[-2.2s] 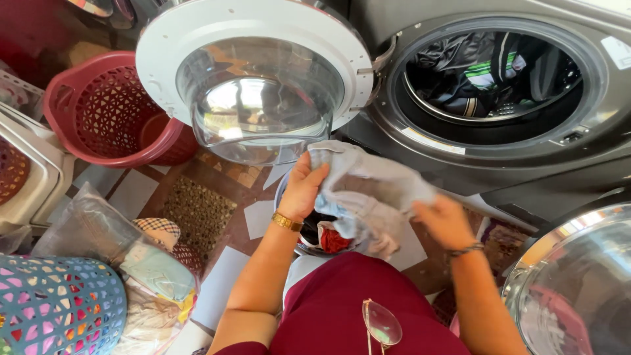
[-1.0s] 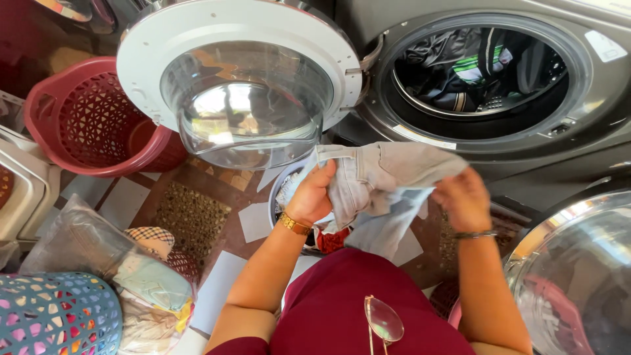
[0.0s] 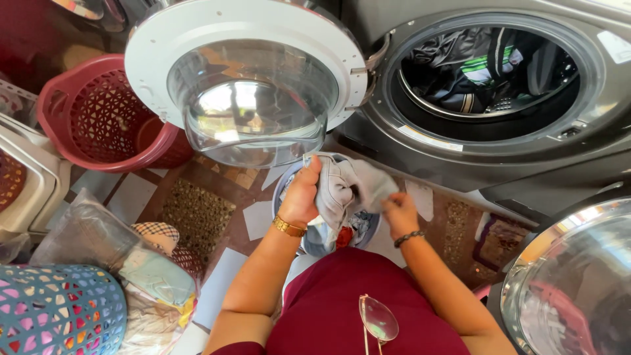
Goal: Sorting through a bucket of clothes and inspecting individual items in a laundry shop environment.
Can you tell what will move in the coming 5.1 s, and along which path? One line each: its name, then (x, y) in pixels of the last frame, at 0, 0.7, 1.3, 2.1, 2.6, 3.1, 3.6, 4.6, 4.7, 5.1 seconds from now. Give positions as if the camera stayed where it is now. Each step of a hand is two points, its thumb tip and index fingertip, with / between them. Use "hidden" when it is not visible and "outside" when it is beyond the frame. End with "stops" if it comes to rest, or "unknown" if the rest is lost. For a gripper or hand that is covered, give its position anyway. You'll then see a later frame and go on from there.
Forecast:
light grey-blue denim garment: (345, 189) (360, 202) (354, 189) (339, 185) (344, 191) (375, 186) (343, 186) (288, 195) (284, 190) (291, 192)
left hand: (321, 159)/(337, 166) (329, 175)/(354, 178) (307, 164)/(326, 163) (361, 185)/(357, 176) (355, 183)/(355, 183) (338, 216)/(331, 192) (311, 183)/(314, 173) (296, 189)/(295, 172) (296, 192)/(295, 174) (297, 200)/(301, 181)
right hand: (384, 198)/(392, 195) (357, 207)/(357, 178) (402, 188)/(406, 181) (345, 213)/(349, 204) (344, 213)/(354, 198) (407, 172)/(403, 156) (383, 181)/(389, 175) (313, 208)/(295, 197) (302, 213)/(295, 205) (293, 235)/(300, 225)

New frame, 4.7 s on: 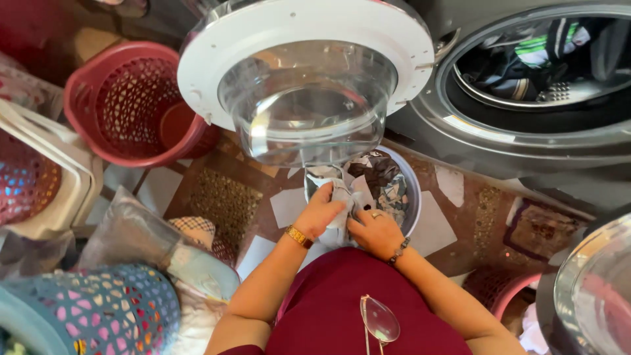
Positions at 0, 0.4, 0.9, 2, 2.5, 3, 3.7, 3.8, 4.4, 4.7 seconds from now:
light grey-blue denim garment: (333, 202) (335, 200) (335, 206) (329, 190) (360, 197) (353, 203) (371, 180) (370, 178) (382, 189) (378, 217)
left hand: (346, 205)/(342, 184) (346, 212)/(346, 189) (341, 218)/(346, 199) (333, 222)/(328, 215) (310, 248)/(303, 227) (353, 192)/(330, 185) (379, 182)/(370, 161) (378, 184)/(371, 160) (384, 162)/(386, 169) (341, 187)/(336, 187)
right hand: (353, 226)/(346, 218) (336, 241)/(343, 231) (320, 241)/(335, 235) (320, 227)/(361, 202) (388, 220)/(414, 187) (383, 224)/(385, 218) (363, 214)/(397, 189) (351, 223)/(400, 194) (374, 217)/(400, 210) (377, 228)/(390, 232)

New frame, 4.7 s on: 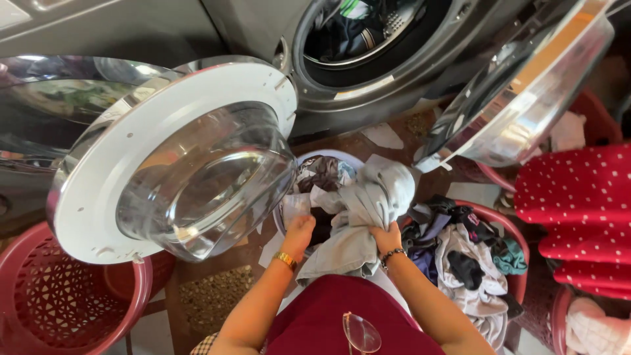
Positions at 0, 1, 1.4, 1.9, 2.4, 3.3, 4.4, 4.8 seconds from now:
light grey-blue denim garment: (363, 212) (354, 61) stops
red, black and cream garment: (348, 222) (348, 222) (348, 222) (348, 222) (337, 220) (323, 209) (332, 240) (329, 237)
left hand: (313, 217)/(309, 217) (305, 248)/(302, 250) (300, 267)/(297, 269) (314, 257)/(315, 257) (348, 238)/(359, 222) (322, 212)/(325, 211) (311, 239)/(312, 242) (310, 241)/(312, 244)
right hand: (368, 224)/(381, 217) (357, 247)/(357, 229) (382, 283)/(380, 268) (383, 294)/(380, 281) (400, 321)/(400, 313) (389, 301)/(388, 287) (371, 293)/(372, 280) (370, 300)/(371, 285)

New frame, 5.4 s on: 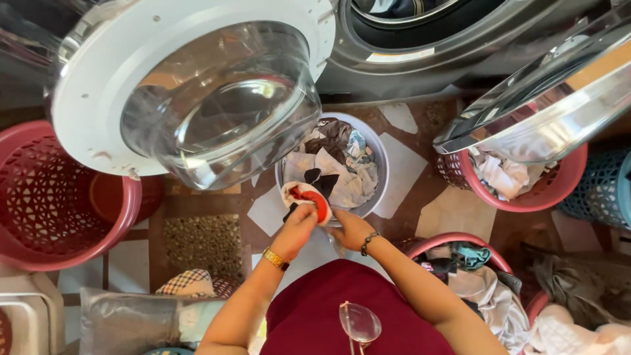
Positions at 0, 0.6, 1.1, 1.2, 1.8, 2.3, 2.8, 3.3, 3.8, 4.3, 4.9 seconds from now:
red, black and cream garment: (310, 197) (361, 192) (342, 186) (341, 194) (337, 185) (338, 181) (336, 178) (333, 162) (326, 155) (328, 197) outside
left hand: (316, 212)/(320, 211) (363, 236)/(361, 237) (330, 184)/(309, 172) (331, 181)/(313, 173) (310, 171)/(322, 168) (286, 174)/(300, 176) (291, 162)/(304, 159) (319, 174)/(311, 153) (314, 190)/(315, 171) (328, 202)/(324, 188) (386, 99)/(377, 58)
right hand: (329, 231)/(328, 209) (366, 204)/(368, 194) (366, 211)/(356, 187) (361, 219)/(338, 188) (359, 193)/(345, 192) (361, 179)/(351, 178) (373, 177)/(365, 178) (357, 166)/(350, 169) (370, 173)/(389, 155) (346, 200)/(348, 205) (392, 36)/outside

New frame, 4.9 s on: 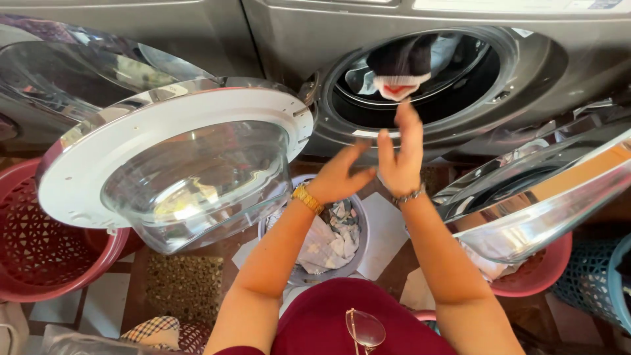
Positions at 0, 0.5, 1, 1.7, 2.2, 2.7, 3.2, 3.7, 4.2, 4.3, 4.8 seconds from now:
brown garment with leopard-print trim: (313, 188) (313, 188) (313, 188) (313, 188) (316, 182) (310, 229) (307, 230) (312, 268) (336, 273) (342, 262) (303, 252)
left hand: (375, 176)/(370, 144) (297, 275)/(292, 273) (267, 291)/(266, 291) (310, 221)/(306, 215) (313, 212)/(306, 205) (311, 279)/(307, 274) (297, 256)/(296, 257) (310, 249)/(308, 247) (335, 280)/(327, 249) (327, 291)/(313, 243) (288, 240)/(288, 223)
right hand: (381, 133)/(401, 104) (360, 279)/(357, 270) (360, 291)/(360, 288) (369, 330)/(371, 326) (369, 340)/(370, 334) (362, 321)/(363, 317) (360, 293)/(363, 288) (356, 279)/(362, 262) (352, 253)/(353, 243) (370, 236)/(358, 233) (352, 257)/(365, 252)

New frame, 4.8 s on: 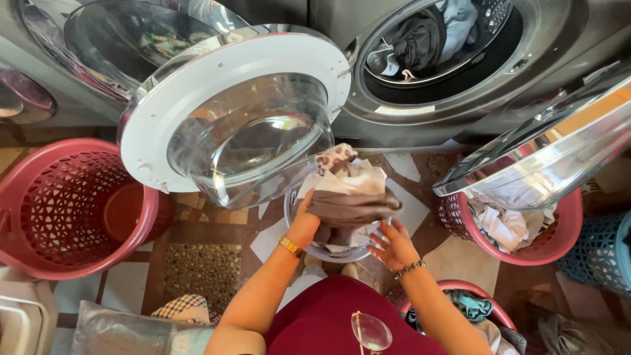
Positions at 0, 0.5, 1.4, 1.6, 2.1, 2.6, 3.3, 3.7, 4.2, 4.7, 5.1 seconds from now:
brown garment with leopard-print trim: (350, 197) (350, 221) (445, 44) hidden hidden hidden hidden hidden hidden hidden hidden
grey, blue and pink patterned garment: (355, 190) (355, 190) (355, 190) (355, 190) (355, 190) (355, 190) (355, 190) (352, 191) (332, 221) (306, 222) (301, 234)
left hand: (316, 205)/(315, 189) (330, 206)/(333, 194) (305, 244)/(303, 245) (312, 243)/(310, 243) (313, 244)/(311, 246) (271, 269)/(269, 272) (302, 237)/(300, 236) (345, 213)/(353, 195) (308, 260)/(303, 261) (283, 260)/(281, 264) (289, 261)/(290, 263)
right hand: (382, 221)/(391, 220) (369, 226)/(370, 220) (447, 108)/(460, 103) (390, 147)/(390, 142) (367, 251)/(367, 245) (356, 258)/(360, 253) (381, 313)/(384, 310) (384, 328)/(386, 325) (392, 324)/(393, 324) (379, 285)/(382, 282) (389, 286)/(392, 283)

